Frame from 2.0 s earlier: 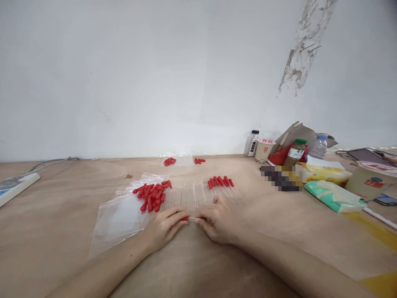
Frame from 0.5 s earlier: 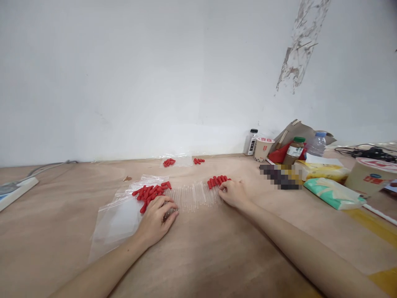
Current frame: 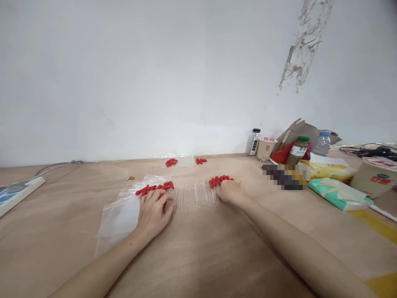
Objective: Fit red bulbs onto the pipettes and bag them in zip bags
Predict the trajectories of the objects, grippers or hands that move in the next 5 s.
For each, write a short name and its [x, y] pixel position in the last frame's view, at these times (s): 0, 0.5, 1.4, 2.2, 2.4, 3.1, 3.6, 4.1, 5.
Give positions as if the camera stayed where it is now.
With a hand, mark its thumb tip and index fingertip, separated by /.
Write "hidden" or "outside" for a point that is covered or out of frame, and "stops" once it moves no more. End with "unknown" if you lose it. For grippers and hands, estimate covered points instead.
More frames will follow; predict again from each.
red rubber bulb: hidden [157, 194] [190, 218] [188, 215] [189, 215] [188, 221] [188, 220] [231, 173] hidden
clear glass pipette: hidden hidden [211, 204] [203, 214] [202, 215] [201, 219] [198, 218] [238, 181] hidden
left hand: [172, 202]/[172, 201] [168, 194]/[161, 194] [184, 219]/[191, 219] [190, 217]/[190, 216] [190, 217]/[194, 215] [193, 222]/[194, 225] [192, 220]/[194, 220] [180, 211]/[183, 201] [181, 212]/[183, 210]

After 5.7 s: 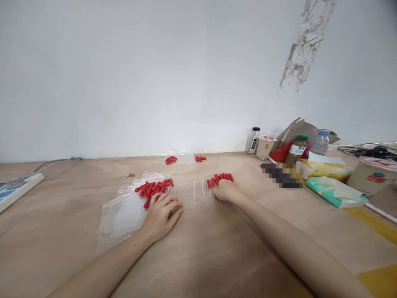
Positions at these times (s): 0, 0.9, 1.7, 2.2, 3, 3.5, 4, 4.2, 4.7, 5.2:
red rubber bulb: hidden hidden [169, 172] [182, 213] [187, 218] [186, 222] [222, 178] [221, 178] hidden hidden
clear glass pipette: hidden [218, 192] [218, 192] [198, 210] [199, 216] [197, 219] [228, 186] [226, 184] hidden hidden
left hand: [180, 208]/[182, 208] [168, 179]/[169, 180] [167, 174]/[168, 174] [184, 217]/[187, 214] [188, 220]/[194, 220] [190, 224]/[194, 221] [184, 219]/[187, 210] [184, 219]/[187, 214] [183, 220]/[187, 219] [183, 219]/[187, 219]
right hand: [214, 185]/[218, 191] [224, 195]/[221, 195] [223, 195]/[219, 195] [206, 212]/[200, 212] [204, 216]/[200, 219] [201, 219]/[197, 223] [223, 183]/[225, 190] [223, 182]/[225, 189] [213, 190]/[217, 194] [216, 187]/[219, 194]

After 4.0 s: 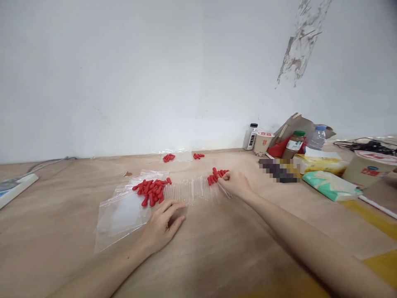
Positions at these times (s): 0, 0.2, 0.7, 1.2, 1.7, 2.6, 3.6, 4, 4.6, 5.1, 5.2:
red rubber bulb: [169, 180] [169, 180] [169, 180] [169, 180] [169, 180] [169, 180] [169, 180] [169, 181] [171, 173] [186, 212] [184, 212]
clear glass pipette: hidden hidden hidden hidden hidden hidden hidden hidden [215, 184] [201, 208] [199, 209]
left hand: [182, 216]/[185, 207] [182, 216]/[186, 211] [181, 217]/[185, 216] [181, 216]/[185, 217] [182, 216]/[184, 217] [182, 217]/[185, 218] [174, 204]/[170, 208] [167, 176]/[170, 178] [170, 174]/[171, 175] [186, 215]/[189, 213] [186, 214]/[189, 212]
right hand: [221, 180]/[222, 187] [221, 179]/[222, 186] [211, 187]/[215, 191] [214, 184]/[217, 191] [215, 178]/[218, 186] [215, 182]/[215, 188] [217, 194]/[220, 192] [217, 194]/[219, 195] [219, 186]/[213, 186] [208, 209]/[203, 211] [207, 210]/[202, 211]

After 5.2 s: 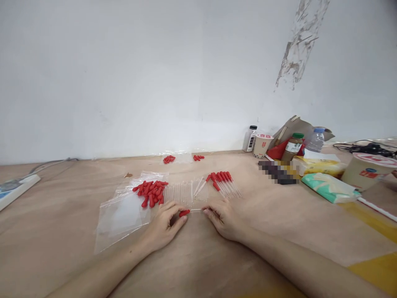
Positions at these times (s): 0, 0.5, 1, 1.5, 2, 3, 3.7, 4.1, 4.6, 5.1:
red rubber bulb: [184, 213] [186, 219] [185, 223] [197, 197] [210, 182] [208, 177] [205, 177] stops
clear glass pipette: [199, 210] [199, 217] [197, 220] [209, 202] [215, 192] [211, 190] [208, 188] [204, 191] stops
left hand: [186, 215]/[189, 213] [188, 219]/[191, 221] [190, 224]/[192, 226] [184, 214]/[187, 202] [184, 217]/[188, 215] [185, 217]/[186, 220] [185, 217]/[186, 220] [167, 197]/[165, 199] [154, 185]/[151, 185] [154, 182]/[153, 182]
right hand: [207, 211]/[201, 212] [204, 216]/[199, 219] [203, 219]/[201, 224] [211, 203]/[212, 207] [216, 187]/[213, 190] [213, 187]/[209, 185] [212, 183]/[212, 188] [207, 182]/[209, 184] [211, 179]/[215, 186] [223, 187]/[217, 185]

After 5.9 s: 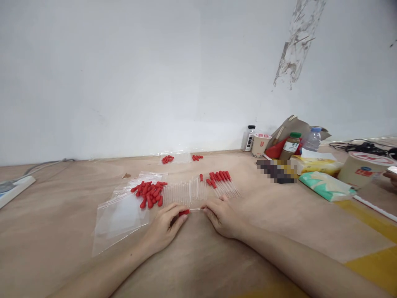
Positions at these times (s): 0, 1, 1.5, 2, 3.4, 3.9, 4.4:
red rubber bulb: [184, 213] [183, 224] [220, 177] [218, 177] hidden hidden hidden
clear glass pipette: [198, 209] [195, 221] [227, 186] [223, 184] hidden hidden hidden
red rubber bulb: hidden hidden hidden hidden [149, 196] [154, 196] [183, 218]
clear glass pipette: hidden hidden hidden hidden [209, 184] [216, 192] [203, 202]
left hand: [186, 215]/[191, 212] [189, 225]/[191, 225] [182, 217]/[185, 205] [182, 219]/[185, 219] [157, 193]/[155, 194] [160, 194]/[161, 194] [185, 222]/[185, 215]
right hand: [207, 210]/[202, 212] [200, 219]/[197, 225] [221, 186]/[220, 191] [219, 182]/[220, 185] [206, 184]/[212, 190] [219, 193]/[219, 195] [212, 206]/[205, 204]

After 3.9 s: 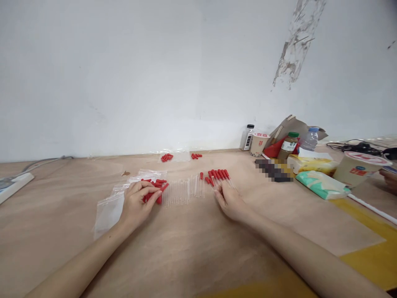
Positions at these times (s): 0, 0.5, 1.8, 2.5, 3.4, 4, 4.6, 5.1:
red rubber bulb: [153, 194] [181, 215] [185, 217] [182, 222] [211, 176] hidden hidden hidden
clear glass pipette: [214, 190] [201, 200] [197, 214] [194, 218] [215, 185] hidden hidden hidden
clear glass pipette: hidden hidden hidden hidden hidden hidden [208, 184] [209, 193]
left hand: [159, 192]/[160, 192] [183, 219]/[183, 212] [189, 217]/[190, 220] [188, 221]/[190, 223] [178, 212]/[182, 207] [178, 212]/[182, 210] [161, 197]/[158, 196] [159, 178]/[158, 180]
right hand: [217, 191]/[218, 193] [210, 204]/[203, 202] [204, 211]/[198, 213] [197, 217]/[198, 224] [214, 183]/[215, 181] [203, 184]/[207, 187] [208, 181]/[214, 189] [213, 198]/[211, 198]

